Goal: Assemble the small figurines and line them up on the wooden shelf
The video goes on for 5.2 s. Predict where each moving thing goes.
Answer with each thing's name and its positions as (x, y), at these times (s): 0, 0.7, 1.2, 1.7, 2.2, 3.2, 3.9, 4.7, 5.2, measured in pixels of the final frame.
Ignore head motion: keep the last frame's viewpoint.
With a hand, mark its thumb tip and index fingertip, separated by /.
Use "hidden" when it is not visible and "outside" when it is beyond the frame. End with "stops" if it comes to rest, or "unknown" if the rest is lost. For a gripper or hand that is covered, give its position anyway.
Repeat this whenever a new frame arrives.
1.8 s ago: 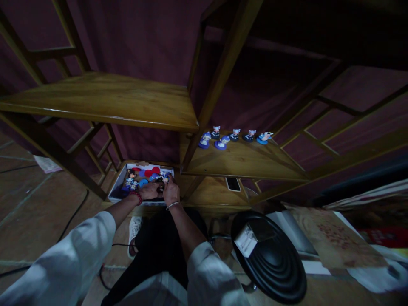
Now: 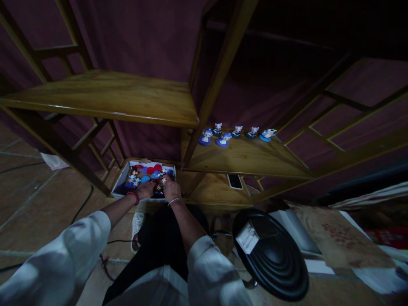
left hand: (151, 193)/(156, 191) (152, 192)/(157, 192) (154, 192)/(156, 193) (153, 190)/(158, 189) (155, 189)/(160, 183) stops
right hand: (166, 183)/(163, 178) (161, 189)/(158, 188) (157, 196)/(157, 195) (159, 191)/(159, 183) stops

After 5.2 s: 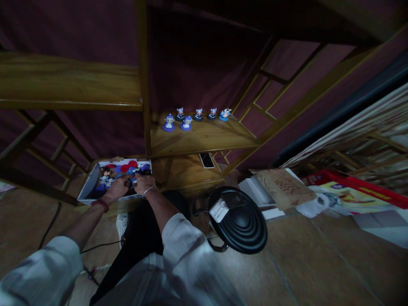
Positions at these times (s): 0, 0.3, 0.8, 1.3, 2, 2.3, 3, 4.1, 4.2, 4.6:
left hand: (128, 181)/(134, 177) (128, 182)/(133, 179) (129, 183)/(134, 180) (130, 183)/(136, 179) (129, 182)/(136, 179) (130, 183)/(137, 180) (132, 187)/(136, 185) (130, 184)/(138, 180) (130, 184)/(138, 181) (130, 186)/(135, 185)
right hand: (135, 185)/(136, 178) (136, 184)/(139, 176) (138, 180)/(140, 174) stops

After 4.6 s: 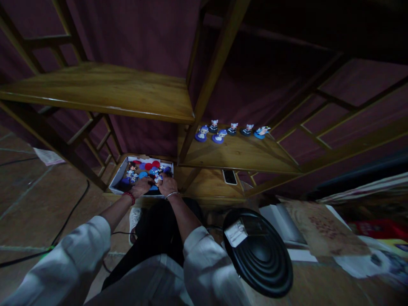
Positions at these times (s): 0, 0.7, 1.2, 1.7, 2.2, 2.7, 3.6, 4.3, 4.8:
left hand: (151, 186)/(156, 185) (148, 178)/(151, 176) (159, 178)/(160, 173) (154, 178)/(157, 173) (151, 178)/(153, 172) (152, 174)/(152, 176) stops

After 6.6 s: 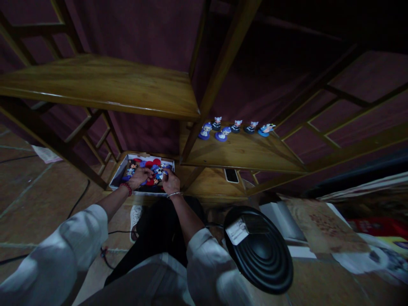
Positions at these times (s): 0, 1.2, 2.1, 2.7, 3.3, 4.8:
left hand: (152, 174)/(154, 175) (152, 187)/(157, 185) unknown

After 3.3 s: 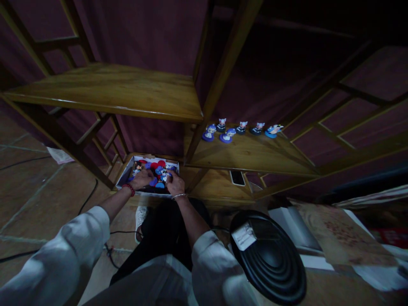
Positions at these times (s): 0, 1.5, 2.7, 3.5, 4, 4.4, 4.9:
left hand: (153, 179)/(153, 179) (160, 174)/(160, 173) (161, 174)/(161, 175) (161, 176)/(162, 178) stops

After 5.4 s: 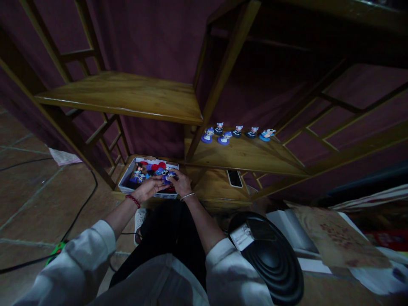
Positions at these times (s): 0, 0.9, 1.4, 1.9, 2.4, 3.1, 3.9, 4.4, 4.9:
purple and white figurine: (170, 176) (171, 179) (174, 183) (182, 185) (185, 186) (184, 188) (189, 189) stops
round purple figurine base: (165, 180) (167, 183) (172, 187) (176, 189) (179, 189) (180, 193) (186, 194) stops
left hand: (165, 183)/(166, 178) (166, 183)/(165, 182) (170, 186)/(171, 185) (176, 190)/(179, 188) (180, 192)/(183, 190) (180, 194)/(184, 190) (185, 197)/(187, 189) stops
right hand: (168, 178)/(168, 172) (171, 182)/(167, 177) (175, 185)/(170, 180) (179, 188)/(177, 184) (181, 189)/(179, 185) (183, 191)/(179, 187) (187, 194)/(186, 182) (188, 194)/(187, 183) (190, 192)/(189, 183)

